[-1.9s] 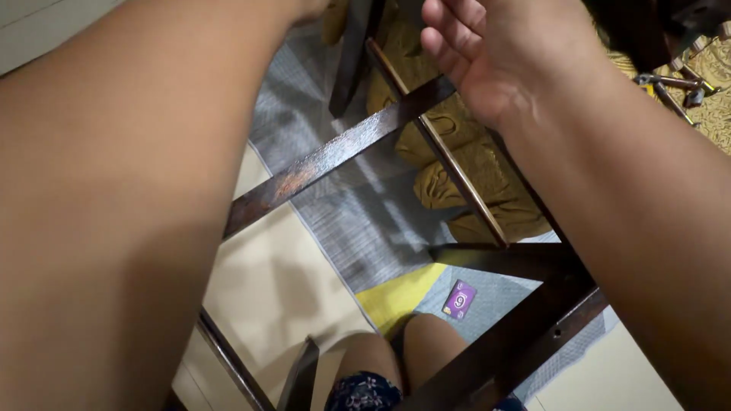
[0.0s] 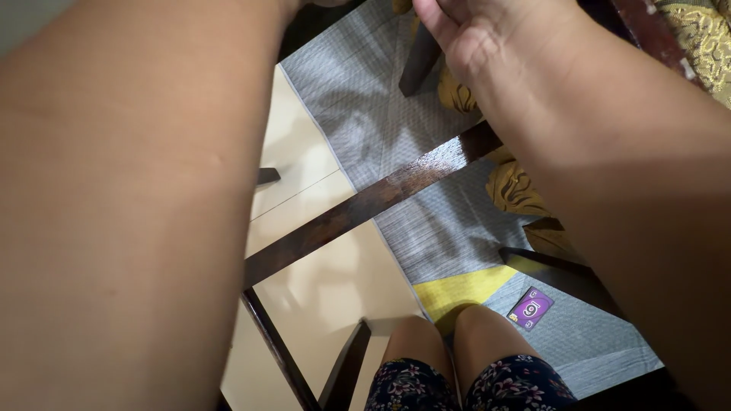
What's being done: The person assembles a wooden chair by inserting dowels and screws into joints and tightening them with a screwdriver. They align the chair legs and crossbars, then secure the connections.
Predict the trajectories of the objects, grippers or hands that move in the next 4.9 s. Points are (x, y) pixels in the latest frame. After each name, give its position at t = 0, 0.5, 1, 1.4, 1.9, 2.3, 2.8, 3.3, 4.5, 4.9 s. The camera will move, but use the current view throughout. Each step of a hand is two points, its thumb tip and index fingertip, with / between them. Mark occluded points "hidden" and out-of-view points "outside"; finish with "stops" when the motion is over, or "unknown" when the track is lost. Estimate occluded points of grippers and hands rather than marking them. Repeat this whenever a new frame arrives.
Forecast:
dark wooden chair frame with crossbars: hidden (326, 242) (370, 205) (354, 214) (349, 219) (349, 221) (341, 223) (353, 215) (349, 219) (354, 206)
dark wooden chair side frame: (657, 46) (657, 46) (657, 46) (657, 46) (657, 46) (657, 46) (657, 46) (585, 150) (602, 167) (601, 178)
small wooden dowel: hidden hidden outside outside outside outside outside outside (438, 4) outside
right hand: outside outside outside outside outside outside outside (551, 87)/(534, 24) (560, 128)/(568, 39) (548, 101)/(557, 31)

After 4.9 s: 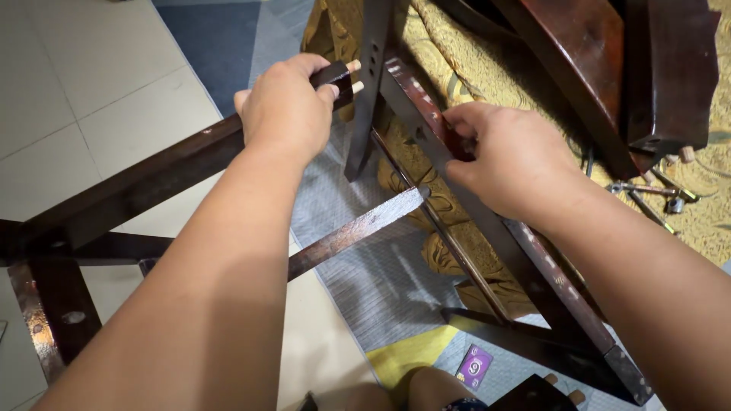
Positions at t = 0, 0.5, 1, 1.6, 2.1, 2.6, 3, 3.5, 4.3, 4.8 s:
dark wooden chair frame with crossbars: (302, 261) (305, 262) (309, 261) (315, 255) (318, 253) (244, 304) (261, 303) (258, 309) (257, 294) (263, 293)
dark wooden chair side frame: (503, 228) (494, 229) (450, 199) (434, 191) (428, 187) (461, 199) (472, 211) (473, 215) (478, 213) (474, 217)
left hand: (334, 91)/(328, 72) (336, 91)/(331, 69) (332, 95)/(336, 64) (332, 90)/(342, 57) (332, 89)/(323, 75) (433, 219)/(398, 203) (416, 229)/(411, 196) (428, 237)/(419, 214) (435, 229)/(410, 194) (430, 260)/(418, 244)
right hand: (454, 169)/(454, 118) (452, 185)/(443, 137) (414, 159)/(412, 109) (405, 144)/(389, 35) (406, 136)/(388, 31) (412, 170)/(407, 121) (431, 183)/(423, 172) (429, 182)/(423, 160) (427, 179)/(421, 159) (468, 258)/(453, 196)

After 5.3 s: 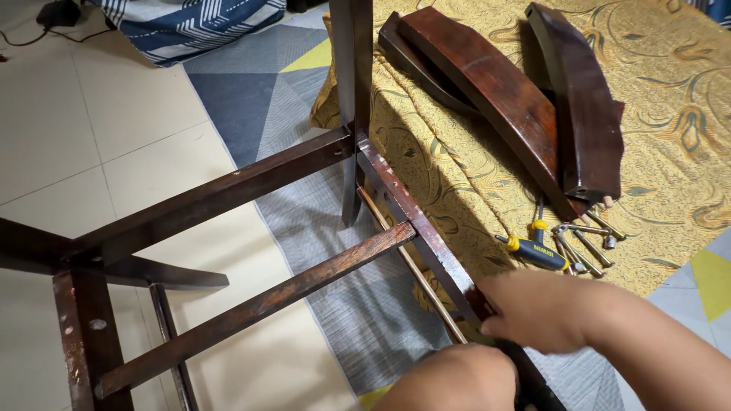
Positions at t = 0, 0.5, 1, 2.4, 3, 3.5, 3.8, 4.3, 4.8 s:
dark wooden chair frame with crossbars: (257, 308) (249, 286) (252, 279) (250, 282) (245, 283) (245, 280) (233, 294) (223, 318) (249, 294)
dark wooden chair side frame: (428, 234) (434, 225) (450, 241) (451, 243) (451, 247) (440, 242) (423, 234) (424, 249) (404, 222)
left hand: (511, 408)/(501, 389) outside/(478, 376) outside/(482, 360) outside/(481, 365) outside/(472, 366) outside/(451, 344) outside/(457, 334) (308, 265)/(312, 231) (89, 324)/(94, 334)
right hand: (472, 331)/(482, 307) (518, 352)/(496, 312) (529, 337)/(493, 312) (528, 339)/(496, 322) (524, 346)/(490, 322) (515, 345)/(488, 325) (506, 338)/(486, 322) (431, 303)/(440, 251) (426, 270)/(424, 211)

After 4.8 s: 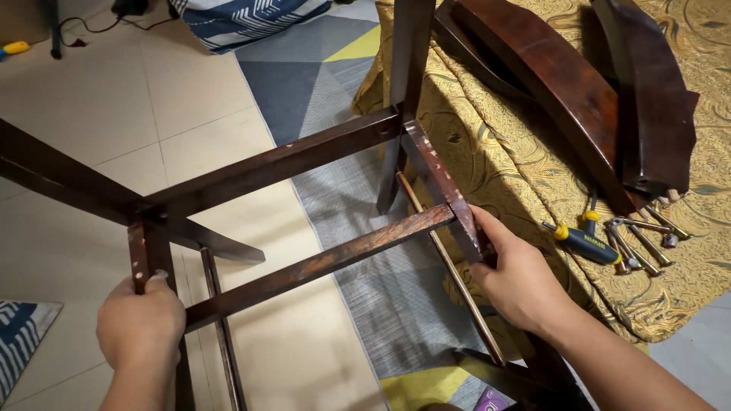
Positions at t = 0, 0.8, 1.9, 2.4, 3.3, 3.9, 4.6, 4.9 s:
dark wooden chair side frame: (460, 210) (478, 229) (538, 261) stops
yellow and black T-handle screwdriver: (587, 242) (587, 242) (587, 242) (587, 242) (644, 298) (730, 303) outside (718, 325)
small silver barrel nut: hidden hidden (633, 296) (664, 274) (605, 213) (603, 215) (512, 365) outside
left hand: (157, 280)/(158, 291) (380, 228)/(368, 191) (636, 320)/(637, 285) (661, 278)/(654, 259) (599, 217)/(598, 208) (595, 215)/(600, 220) (508, 390)/(502, 400) (479, 399)/outside
right hand: (470, 270)/(471, 211) (523, 277)/(506, 262) (642, 309)/(645, 291) (687, 272)/(663, 286) (624, 297)/(654, 290) (685, 293)/(703, 281) (713, 320)/(699, 306) (697, 332)/(674, 339)

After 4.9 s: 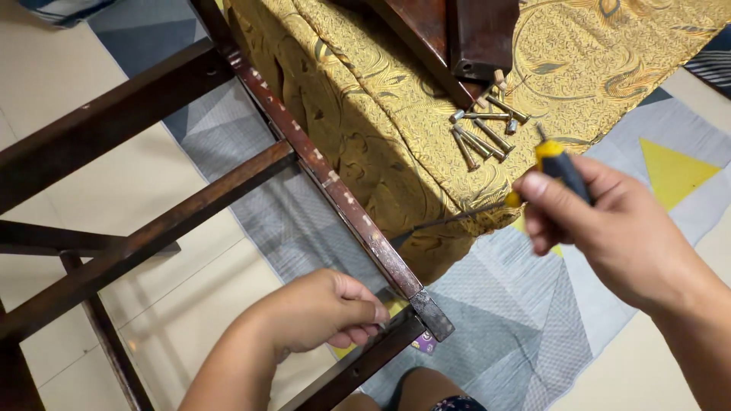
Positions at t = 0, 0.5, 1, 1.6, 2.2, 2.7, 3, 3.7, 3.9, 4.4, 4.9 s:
dark wooden chair frame with crossbars: (126, 255) (122, 260) (119, 232) (160, 237) stops
yellow and black T-handle screwdriver: (557, 177) (455, 283) (451, 292) (481, 244) (546, 224) (554, 223) (557, 227) (557, 230) (557, 231) (547, 240) (552, 239)
small silver barrel nut: (380, 325) (387, 310) (380, 312) (372, 314) (375, 331) (387, 322) (385, 326) (378, 336) (377, 337) (376, 335) hidden
left hand: (375, 310)/(376, 325) (380, 295)/(380, 320) (368, 304)/(363, 320) (369, 305)/(373, 314) (365, 318)/(372, 324) (386, 312)/(381, 324) (390, 312)/(388, 330) (374, 325)/(374, 334) (377, 325)/(372, 336) (375, 326)/(378, 333) (368, 328)/(370, 336)
right hand: (540, 188)/(530, 203) (434, 293)/(428, 280) (427, 308)/(423, 288) (472, 253)/(459, 260) (541, 222)/(522, 239) (549, 220)/(528, 239) (553, 220)/(531, 240) (551, 224)/(530, 245) (551, 223)/(529, 245) (536, 236)/(531, 257) (546, 235)/(532, 251)

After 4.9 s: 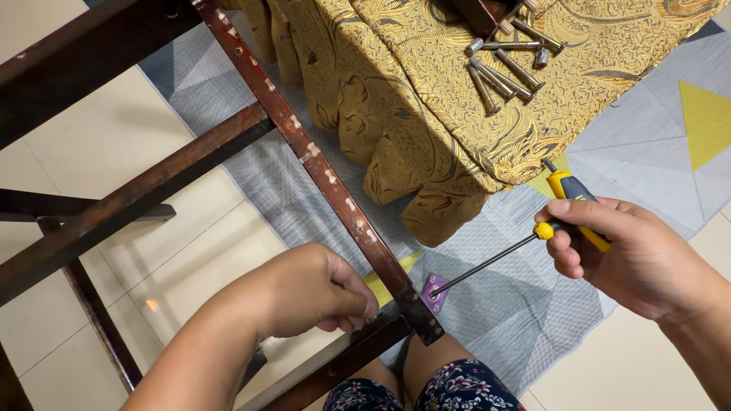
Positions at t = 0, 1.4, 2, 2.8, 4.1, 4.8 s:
dark wooden chair frame with crossbars: (105, 212) (105, 212) (105, 212) (105, 212) (107, 223) (126, 218)
yellow and black T-handle screwdriver: (573, 209) (626, 185) (665, 187) (557, 212) (493, 277) (502, 284)
long metal bolt: (495, 80) (495, 80) (504, 89) (490, 172) (436, 292) (439, 295)
left hand: (367, 309)/(369, 316) (408, 164)/(403, 164) (501, 124)/(471, 98) (479, 176)/(430, 140) (393, 350)/(366, 332) (391, 347)/(371, 331)
right hand: (567, 205)/(549, 223) (633, 162)/(596, 184) (668, 170)/(646, 169) (473, 221)/(475, 172) (449, 265)/(443, 259) (455, 273)/(450, 269)

